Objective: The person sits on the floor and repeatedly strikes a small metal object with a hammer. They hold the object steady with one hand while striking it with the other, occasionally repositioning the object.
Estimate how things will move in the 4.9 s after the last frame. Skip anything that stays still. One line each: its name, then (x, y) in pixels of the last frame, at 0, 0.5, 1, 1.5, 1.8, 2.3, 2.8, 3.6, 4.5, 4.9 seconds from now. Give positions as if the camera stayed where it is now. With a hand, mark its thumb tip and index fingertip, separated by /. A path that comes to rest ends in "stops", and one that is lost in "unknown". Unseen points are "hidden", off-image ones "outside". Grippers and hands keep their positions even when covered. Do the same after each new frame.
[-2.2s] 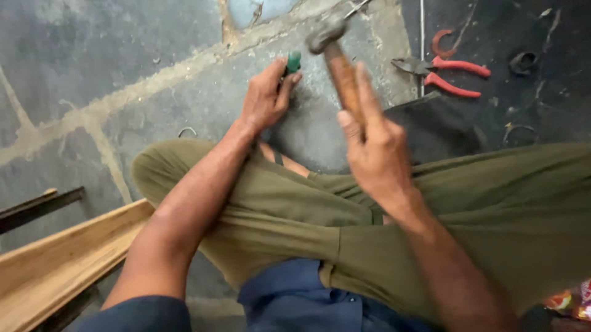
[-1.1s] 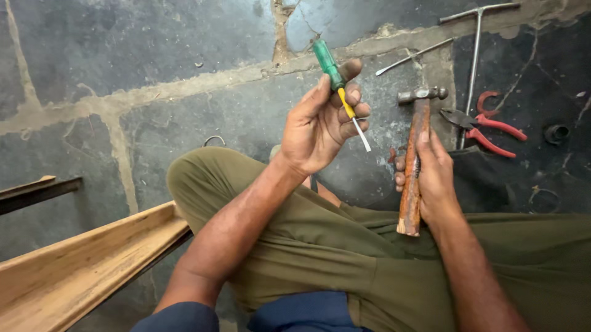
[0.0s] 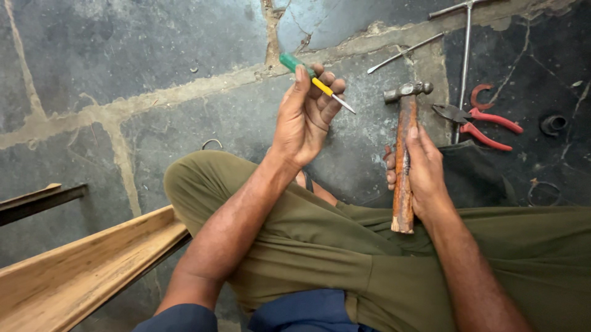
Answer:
ball-peen hammer with wooden handle: (405, 146) (395, 147) (383, 143) (401, 115) (384, 122) (374, 125) (375, 127) (395, 136) (374, 127) (405, 119)
green-handled screwdriver: (316, 81) (330, 88) (314, 92) (325, 101) (326, 100) (323, 98) (310, 95) (318, 99) (318, 99) (313, 96)
left hand: (296, 73)/(319, 70) (336, 99)/(333, 86) (319, 101)/(317, 90) (328, 108)/(327, 89) (328, 109)/(326, 89) (326, 107)/(325, 88) (318, 98)/(310, 90) (322, 106)/(315, 95) (322, 106)/(317, 90) (318, 103)/(316, 95)
right hand: (412, 129)/(399, 128) (401, 127)/(392, 119) (389, 125)/(380, 113) (387, 146)/(425, 106) (377, 149)/(410, 106) (370, 153)/(393, 108) (369, 149)/(395, 106) (377, 156)/(411, 112) (370, 151)/(398, 107) (392, 141)/(428, 99)

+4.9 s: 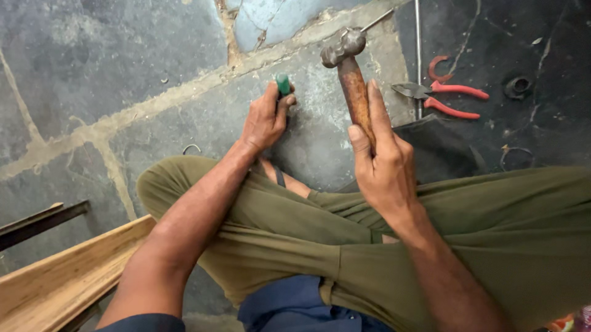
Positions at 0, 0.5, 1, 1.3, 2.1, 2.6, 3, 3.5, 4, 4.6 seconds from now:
ball-peen hammer with wooden handle: (357, 101) (362, 104) (336, 112) (351, 106) (387, 118) (350, 102) (355, 102) (353, 104) (357, 104) (352, 100)
green-handled screwdriver: (284, 90) (281, 90) (292, 96) (289, 92) (295, 97) (282, 85) (283, 89) (269, 79) (284, 88) (276, 92)
left hand: (290, 97)/(287, 89) (287, 94)/(286, 89) (296, 104)/(290, 94) (295, 100)/(293, 90) (300, 104)/(293, 96) (289, 88)/(289, 83) (288, 92)/(288, 83) (277, 79)/(276, 72) (282, 120)/(277, 90) (292, 117)/(284, 89)
right hand: (350, 125)/(377, 79) (350, 131)/(382, 85) (336, 134)/(357, 90) (344, 133)/(365, 88) (366, 145)/(408, 93) (346, 128)/(367, 83) (350, 124)/(373, 83) (348, 124)/(370, 83) (352, 120)/(373, 80) (347, 115)/(368, 79)

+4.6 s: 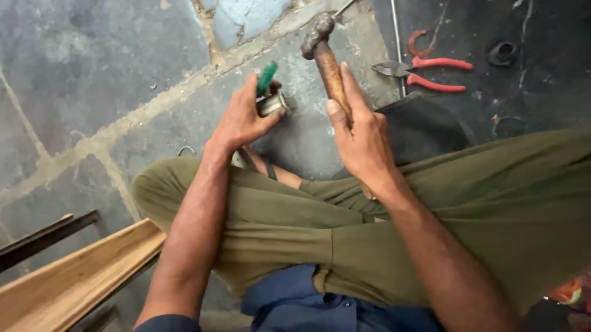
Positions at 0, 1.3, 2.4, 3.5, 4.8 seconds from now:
ball-peen hammer with wooden handle: (334, 86) (328, 102) (318, 110) (378, 83) (365, 83)
green-handled screwdriver: (262, 87) (314, 92) (284, 98) (289, 97) (286, 109)
left hand: (281, 111)/(269, 83) (284, 94)/(286, 79) (287, 109)/(281, 92) (291, 109)/(292, 98) (286, 118)/(291, 106)
right hand: (330, 102)/(348, 63) (317, 89)/(324, 84) (322, 131)/(333, 102) (361, 108)/(388, 64) (354, 113)/(385, 59)

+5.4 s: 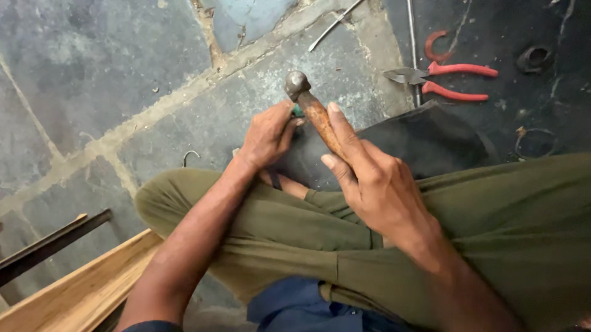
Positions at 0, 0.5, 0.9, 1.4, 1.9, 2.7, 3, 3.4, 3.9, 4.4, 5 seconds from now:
ball-peen hammer with wooden handle: (323, 127) (326, 125) (364, 108) (326, 124) (333, 119) (334, 120) (375, 116) (344, 114) (339, 117) (328, 126) (329, 124)
green-handled screwdriver: (296, 113) (300, 110) (293, 106) (298, 108) (295, 104) (297, 101) (299, 102) (286, 99) (293, 105) stops
left hand: (297, 122)/(295, 111) (299, 120)/(301, 102) (293, 115)/(296, 104) (297, 120)/(297, 100) (297, 115)/(294, 104) (298, 113)/(294, 102) (300, 114)/(299, 98) (288, 109)/(291, 99) (294, 115)/(292, 105) (299, 114)/(296, 103) (296, 111)/(296, 98)
right hand: (328, 160)/(338, 104) (330, 155)/(341, 101) (354, 135)/(382, 80) (329, 155)/(339, 101) (334, 146)/(347, 93) (334, 148)/(350, 94) (360, 150)/(399, 94) (338, 143)/(359, 89) (337, 147)/(357, 94) (329, 154)/(341, 101) (332, 147)/(346, 94)

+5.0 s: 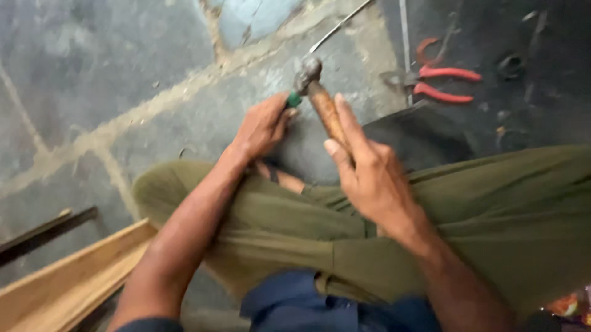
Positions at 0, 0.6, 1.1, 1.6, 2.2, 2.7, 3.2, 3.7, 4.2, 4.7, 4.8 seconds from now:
ball-peen hammer with wooden handle: (330, 117) (345, 108) (346, 119) (333, 116) (332, 116) (319, 126) (339, 112) stops
green-handled screwdriver: (292, 102) (284, 104) (290, 106) (284, 104) (288, 108) (282, 106) (273, 99) (274, 96) (268, 91) (272, 102) (268, 98)
left hand: (293, 111)/(294, 99) (285, 114)/(287, 104) (288, 116)/(287, 102) (285, 112)/(282, 98) (285, 118)/(287, 101) (282, 115)/(283, 101) (276, 106)/(279, 96) (277, 104)/(279, 94) (273, 96)/(274, 89) (274, 106)/(278, 93) (272, 103)/(274, 91)
right hand: (331, 140)/(346, 90) (339, 137)/(363, 87) (346, 156)/(377, 103) (329, 144)/(345, 94) (331, 143)/(350, 93) (321, 150)/(336, 101) (335, 140)/(355, 92) stops

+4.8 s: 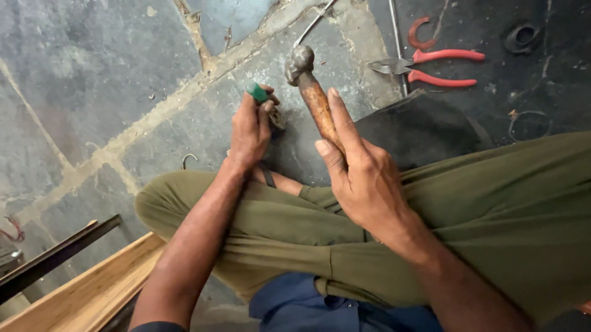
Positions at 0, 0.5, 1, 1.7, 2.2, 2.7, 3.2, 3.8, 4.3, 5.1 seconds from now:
ball-peen hammer with wooden handle: (320, 113) (321, 114) (320, 112) (320, 111) (310, 118) (313, 116) (332, 95) (324, 104) (304, 104) (314, 95)
green-handled screwdriver: (261, 99) (263, 94) (278, 102) (275, 90) (279, 96) (282, 92) (267, 87) (267, 84) (277, 89) (280, 89)
left hand: (266, 103)/(267, 91) (266, 99)/(268, 86) (277, 111)/(278, 93) (278, 101)/(273, 90) (280, 104)/(278, 91) (283, 102)/(280, 91) (271, 95)/(272, 82) (270, 92)/(272, 81) (278, 98)/(276, 88) (278, 98)/(276, 83)
right hand: (320, 144)/(337, 89) (319, 144)/(336, 88) (319, 143)/(336, 90) (320, 140)/(336, 86) (311, 144)/(324, 93) (315, 139)/(321, 88) (328, 122)/(349, 72) (321, 129)/(339, 80) (311, 130)/(321, 80) (317, 127)/(332, 79)

